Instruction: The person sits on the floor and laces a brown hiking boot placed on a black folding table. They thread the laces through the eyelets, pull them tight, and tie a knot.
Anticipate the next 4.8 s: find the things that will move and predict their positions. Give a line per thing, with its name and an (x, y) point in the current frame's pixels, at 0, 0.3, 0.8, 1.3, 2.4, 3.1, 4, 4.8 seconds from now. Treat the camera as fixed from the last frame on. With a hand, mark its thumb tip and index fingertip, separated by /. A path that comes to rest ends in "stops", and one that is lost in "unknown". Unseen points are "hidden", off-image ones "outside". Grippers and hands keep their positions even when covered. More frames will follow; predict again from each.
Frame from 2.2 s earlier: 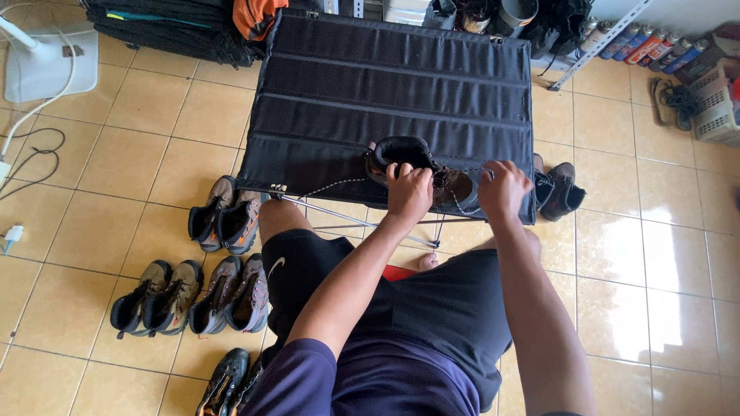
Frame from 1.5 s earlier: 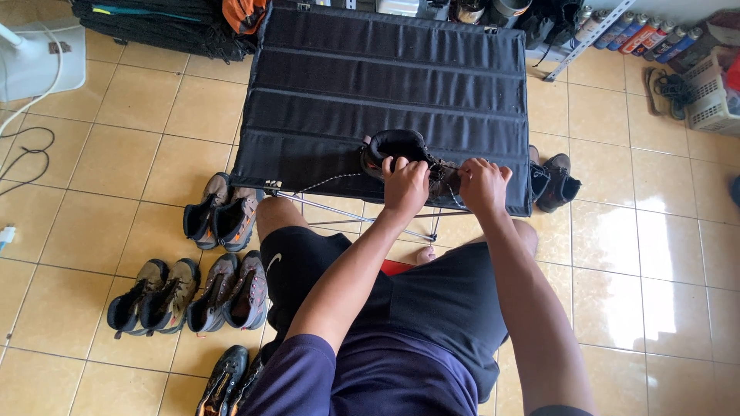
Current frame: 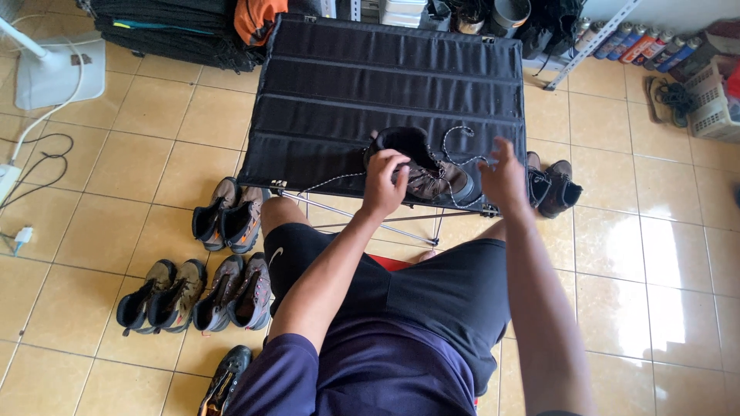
left hand: (405, 166)/(408, 161) (397, 185)/(394, 176) (411, 190)/(410, 181) (421, 192)/(417, 184) (417, 184)/(412, 189) (420, 196)/(416, 199) (416, 194)/(414, 191) (415, 189)/(416, 191)
right hand: (480, 166)/(495, 141) (438, 184)/(432, 172) (437, 180)/(436, 180) (432, 189)/(438, 183) (445, 188)/(447, 176) (438, 181)/(439, 179) stops

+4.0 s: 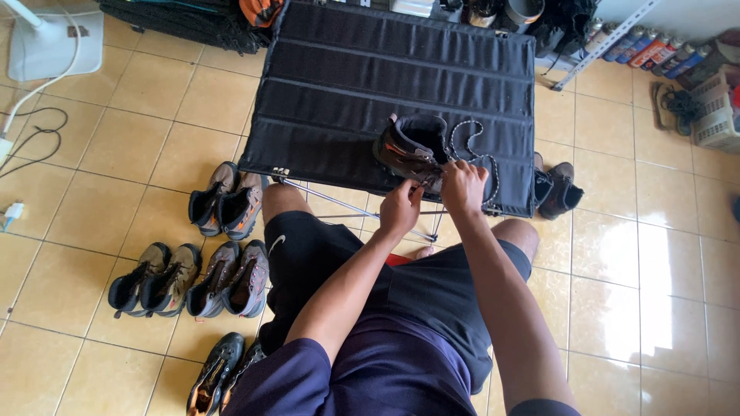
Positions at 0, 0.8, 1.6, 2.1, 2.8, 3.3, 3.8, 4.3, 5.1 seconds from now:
black and white speckled shoelace: (458, 157) (456, 162) (457, 161) (470, 169) (469, 162) stops
left hand: (421, 190)/(419, 187) (421, 185)/(422, 187) (429, 183)/(425, 182) (426, 179)/(427, 184) (432, 176)/(431, 180) (440, 171)/(437, 175) (443, 172)/(440, 175) (438, 169)/(440, 171) (443, 164)/(442, 169)
right hand: (445, 176)/(445, 172) (443, 180)/(445, 172) (445, 178)/(446, 173) (504, 176)/(499, 174) (477, 171)/(476, 171) (452, 177)/(452, 172) (463, 180)/(464, 178) stops

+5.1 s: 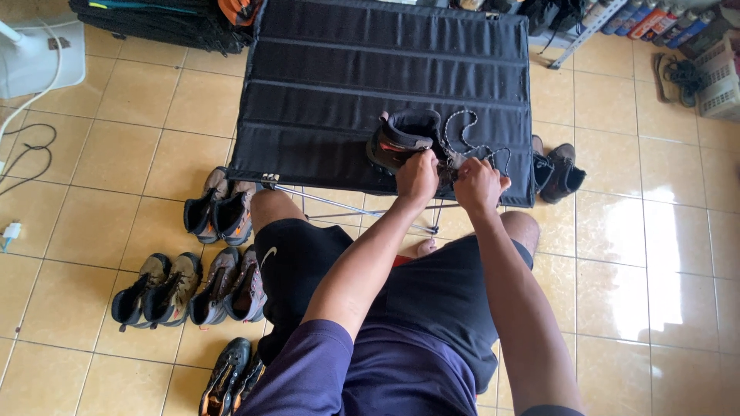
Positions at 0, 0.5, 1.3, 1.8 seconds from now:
left hand: (435, 160)/(434, 165) (434, 168)/(434, 165) (437, 176)/(440, 166) (416, 149)/(410, 111)
right hand: (462, 178)/(462, 175) (442, 173)/(443, 168) (457, 175)/(454, 175) (529, 141)/(549, 101)

